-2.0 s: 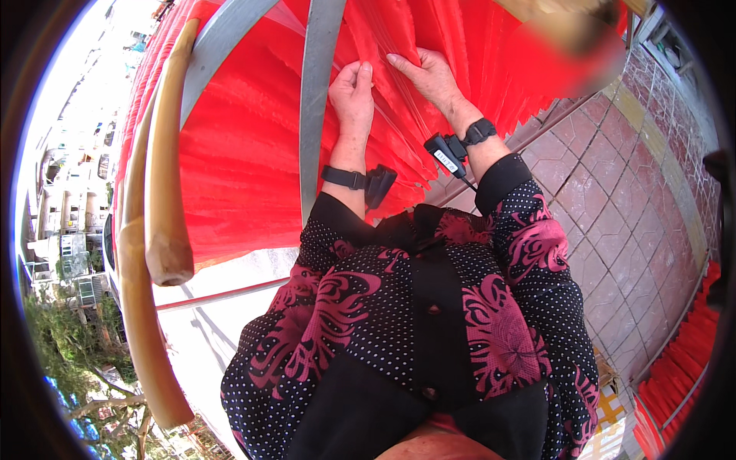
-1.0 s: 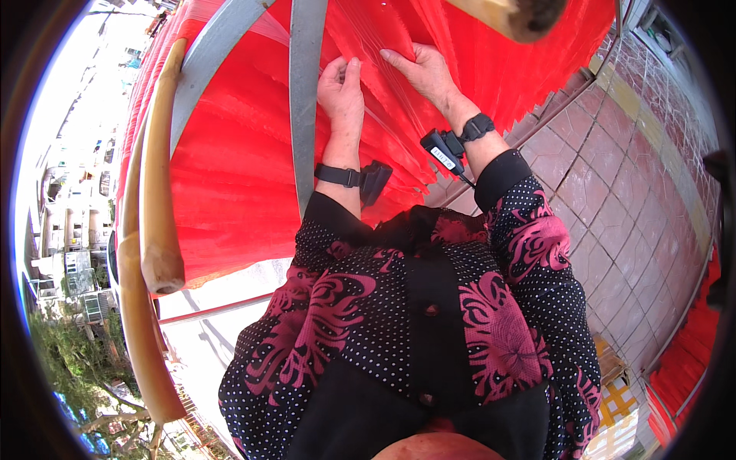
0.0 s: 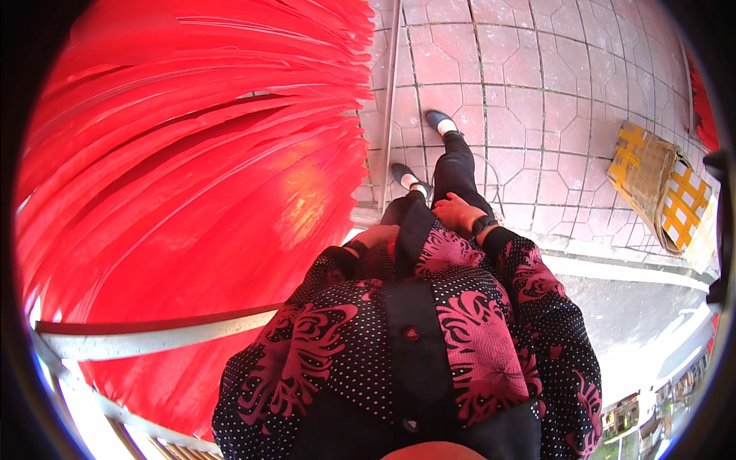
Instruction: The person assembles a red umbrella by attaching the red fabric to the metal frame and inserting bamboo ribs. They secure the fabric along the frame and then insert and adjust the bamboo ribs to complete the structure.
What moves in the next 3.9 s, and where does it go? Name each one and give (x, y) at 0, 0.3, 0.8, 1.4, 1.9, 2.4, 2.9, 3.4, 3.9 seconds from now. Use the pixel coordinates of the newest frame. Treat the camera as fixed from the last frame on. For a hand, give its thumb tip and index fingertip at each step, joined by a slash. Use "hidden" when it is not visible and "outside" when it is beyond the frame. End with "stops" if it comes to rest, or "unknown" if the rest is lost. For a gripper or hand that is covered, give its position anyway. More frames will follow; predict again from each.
red pleated fabric: (213, 161) (213, 161) (213, 161) (213, 161) (213, 161) (213, 161) (213, 161) (291, 181) (272, 164)
round metal-legged stool: hidden (459, 204) (458, 213) (468, 215) (474, 200) (460, 168) (442, 158) stops
left hand: (395, 240)/(398, 239) (424, 240)/(425, 239) (474, 245)/(474, 221) (482, 219)/(477, 208) (482, 202)/(477, 196) (471, 178)/(469, 178) (448, 172)/(446, 170) (326, 171)/(320, 175) (299, 164)/(306, 170)
right hand: (445, 224)/(438, 221) (447, 226)/(445, 226) (477, 211)/(477, 208) (492, 197)/(486, 194) (483, 170)/(480, 168) (478, 138)/(474, 135) (451, 144)/(452, 142) (440, 147)/(438, 143) (440, 136)/(436, 136)

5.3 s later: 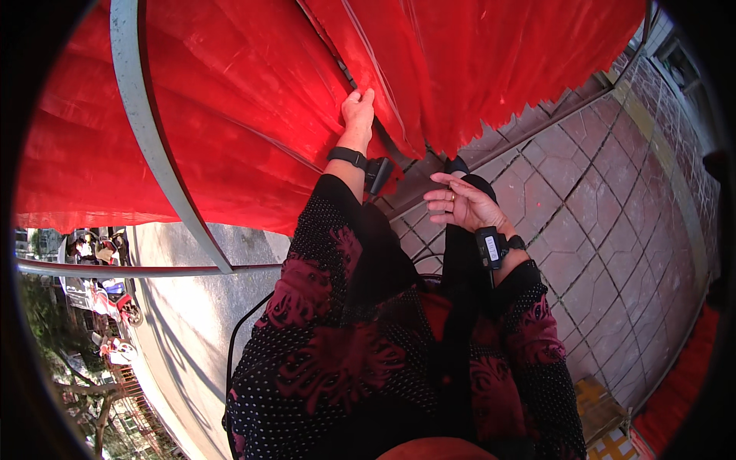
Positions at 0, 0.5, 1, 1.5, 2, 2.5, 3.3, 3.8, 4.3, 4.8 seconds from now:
red pleated fabric: (339, 86) (326, 101) (340, 107) (340, 102) (338, 91) (340, 96) (323, 105) (312, 113) (305, 104) (289, 91)
left hand: (374, 90)/(362, 85) (374, 110)/(377, 113) (318, 140)/(304, 141) (340, 153)/(337, 161) (287, 156)/(261, 160) (277, 155)/(281, 155) (289, 169)/(293, 164) (293, 171)/(296, 168) (294, 165)/(289, 161) (267, 154)/(269, 159)
right hand: (453, 180)/(433, 177) (441, 181)/(420, 181) (411, 189)/(393, 190) (413, 175)/(395, 176) (432, 170)/(412, 170) (428, 177)/(409, 178) (317, 181)/(304, 153) (288, 161)/(285, 144) (300, 153)/(299, 151) (304, 145)/(314, 141)

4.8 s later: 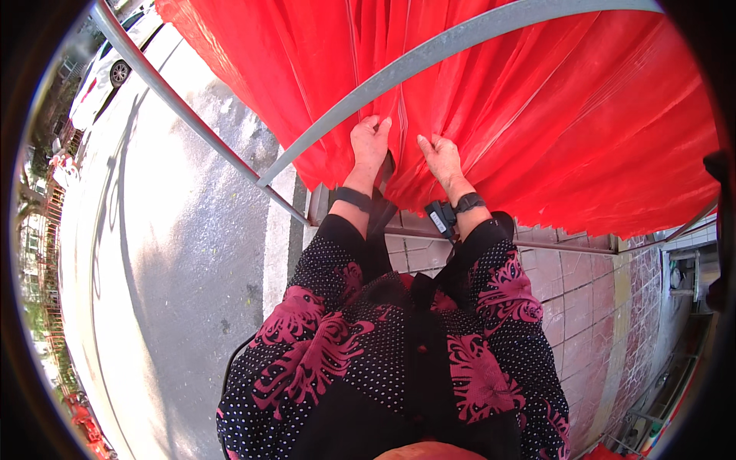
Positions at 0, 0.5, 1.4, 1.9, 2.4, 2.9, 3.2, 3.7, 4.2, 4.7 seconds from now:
red pleated fabric: (449, 98) (432, 130) (447, 107) (453, 108) (447, 113) (453, 116) (454, 112) (445, 102) (442, 108) (463, 106)
left hand: (388, 119)/(383, 123) (383, 125)/(382, 131) (479, 130)/(464, 110) (490, 125)/(487, 121) (477, 130)/(477, 120) (486, 134)/(481, 138) (493, 132)/(477, 120) (471, 126)/(467, 129) (463, 156)/(463, 157) (472, 114)/(462, 117)
right hand: (418, 137)/(423, 139) (427, 148)/(429, 152) (482, 205)/(484, 205) (503, 219)/(503, 219) (507, 220)/(506, 220) (504, 217)/(504, 217) (502, 215)/(502, 215) (503, 214)/(503, 214) (502, 214)/(502, 214) (497, 207)/(501, 203)

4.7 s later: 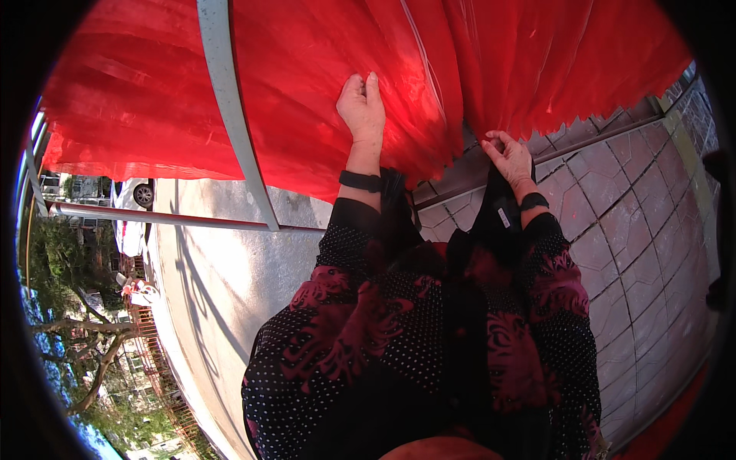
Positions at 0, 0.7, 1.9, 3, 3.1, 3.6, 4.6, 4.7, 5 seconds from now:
red pleated fabric: (362, 75) (364, 68) (391, 76) (401, 77) (402, 77) (401, 76) (353, 58) (353, 58) (347, 62)
left hand: (376, 75)/(370, 85) (412, 93)/(409, 89) (387, 101)/(383, 105) (359, 115)/(357, 113) (359, 115)/(355, 113) (370, 110)/(356, 108) (359, 95)/(359, 90) (358, 96)/(359, 91) (338, 76)/(336, 72)
right hand: (483, 139)/(488, 131) (384, 13)/(395, 12) (374, 92)/(392, 78) (400, 84)/(410, 79) (400, 84)/(410, 80) (399, 88)/(406, 86) (353, 73)/(367, 60) stops

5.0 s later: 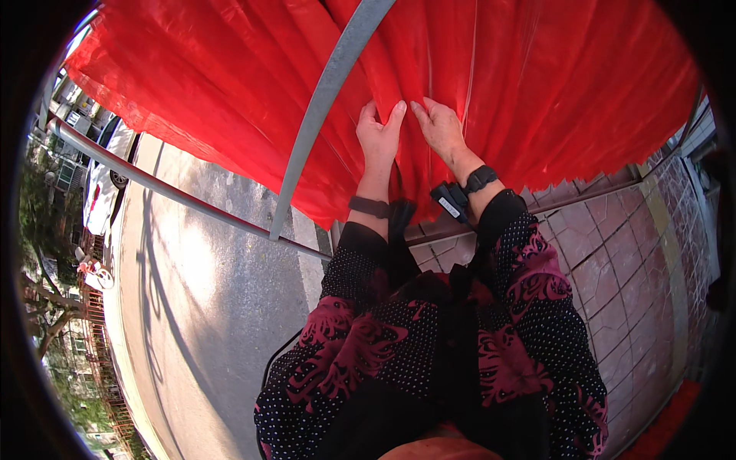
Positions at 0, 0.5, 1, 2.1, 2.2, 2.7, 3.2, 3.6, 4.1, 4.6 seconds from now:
red pleated fabric: (403, 92) (399, 95) (399, 91) (389, 101) (391, 101) (398, 143) (414, 149) (413, 151) (415, 156) (412, 158)
left hand: (393, 103)/(390, 98) (385, 90)/(384, 88) (391, 69)/(389, 64) (391, 85)/(384, 80) (397, 105)/(392, 100) (383, 137)/(382, 130) (399, 162)/(400, 158) (389, 165)/(392, 158) (380, 161)/(383, 154) (388, 160)/(389, 153)
right hand: (412, 104)/(420, 100) (415, 103)/(421, 99) (412, 78)/(416, 76) (413, 69)/(420, 69) (412, 80)/(420, 76) (418, 140)/(425, 138) (413, 148)/(414, 142) (417, 154)/(417, 152) (420, 155)/(428, 161) (416, 155)/(413, 168)

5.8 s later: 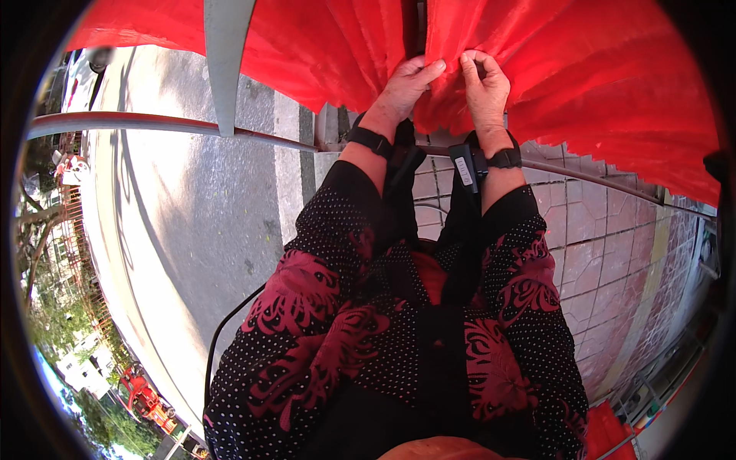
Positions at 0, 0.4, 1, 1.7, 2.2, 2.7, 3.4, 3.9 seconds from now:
red pleated fabric: (460, 63) (470, 67) (460, 50) (476, 13) (496, 37) (494, 46) (498, 54) (499, 59)
left hand: (442, 62)/(449, 60) (436, 60)/(443, 57) (441, 69)/(445, 65) (443, 89)/(443, 84) (425, 69)/(428, 71) (448, 83)/(443, 83) (416, 65)/(412, 62) (402, 64)/(405, 58)
right hand: (462, 56)/(462, 53) (454, 58)/(456, 52) (460, 58)/(458, 57) (439, 66)/(440, 65) (453, 69)/(453, 71) (446, 72)/(446, 78) (473, 68)/(472, 64) (475, 63)/(465, 61)

